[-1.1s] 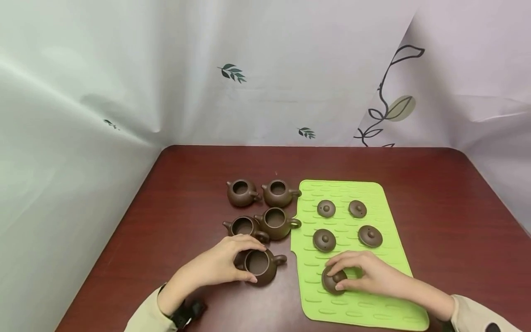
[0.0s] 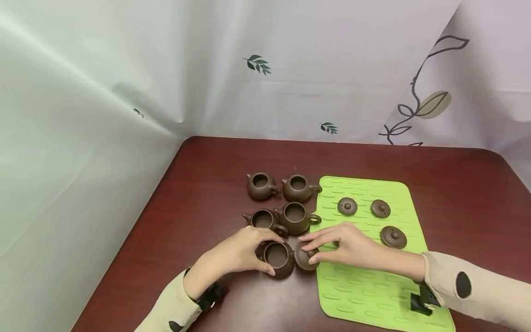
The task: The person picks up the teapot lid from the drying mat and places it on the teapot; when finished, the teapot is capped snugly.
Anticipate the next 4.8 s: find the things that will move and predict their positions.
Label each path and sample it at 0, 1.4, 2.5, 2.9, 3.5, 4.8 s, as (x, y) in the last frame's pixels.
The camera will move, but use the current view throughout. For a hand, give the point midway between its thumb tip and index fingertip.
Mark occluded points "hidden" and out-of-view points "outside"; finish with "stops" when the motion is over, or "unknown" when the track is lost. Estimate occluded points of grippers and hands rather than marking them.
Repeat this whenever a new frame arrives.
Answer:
round brown clay teapot lid: (306, 255) (277, 255) stops
round brown clay teapot lid: (345, 238) (345, 238) (345, 238) (344, 238) (339, 235) (262, 213)
left hand: (276, 261) (266, 249) (258, 221) (260, 227) stops
right hand: (304, 260) (269, 258) (346, 239) (341, 241) (337, 239) (257, 215)

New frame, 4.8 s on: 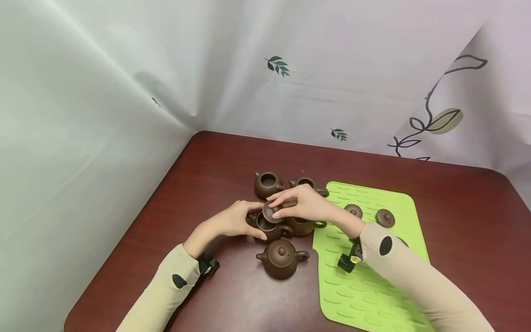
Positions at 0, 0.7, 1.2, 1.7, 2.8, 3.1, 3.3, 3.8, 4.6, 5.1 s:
round brown clay teapot lid: (402, 243) (402, 243) (402, 243) (402, 243) (399, 245) (398, 245) (397, 244) (384, 224) (328, 197) (304, 209)
left hand: (266, 226) (265, 224) (267, 223) (290, 205) (298, 216) stops
right hand: (268, 214) (260, 222) (275, 217) (319, 215) (399, 246) (398, 246) (395, 245) (384, 225) (326, 195) (301, 209)

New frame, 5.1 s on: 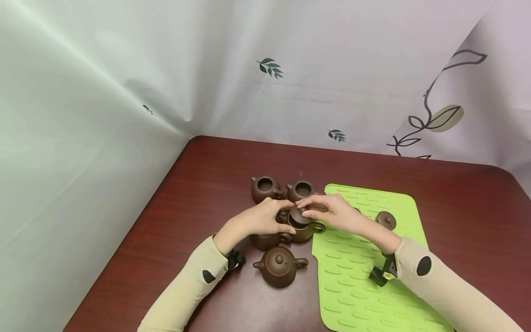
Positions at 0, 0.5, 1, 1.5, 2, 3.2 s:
small brown clay teapot lid: (353, 215) (353, 215) (353, 215) (353, 215) (352, 216) (301, 177)
left hand: (293, 221) (293, 221) (286, 206) (266, 182) (262, 189) (262, 191)
right hand: (297, 214) (296, 220) (299, 215) (336, 214) (347, 218) (297, 176)

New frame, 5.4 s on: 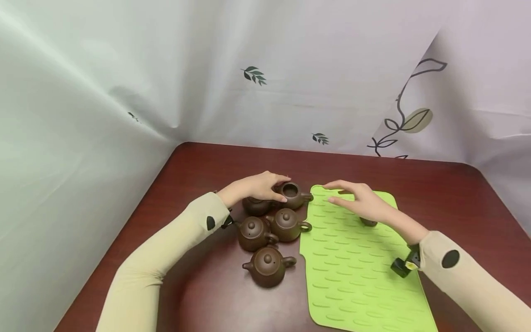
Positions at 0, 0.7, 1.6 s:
small brown clay teapot lid: (368, 219) (369, 218) (340, 183)
right hand: (324, 194) (365, 218) (339, 182)

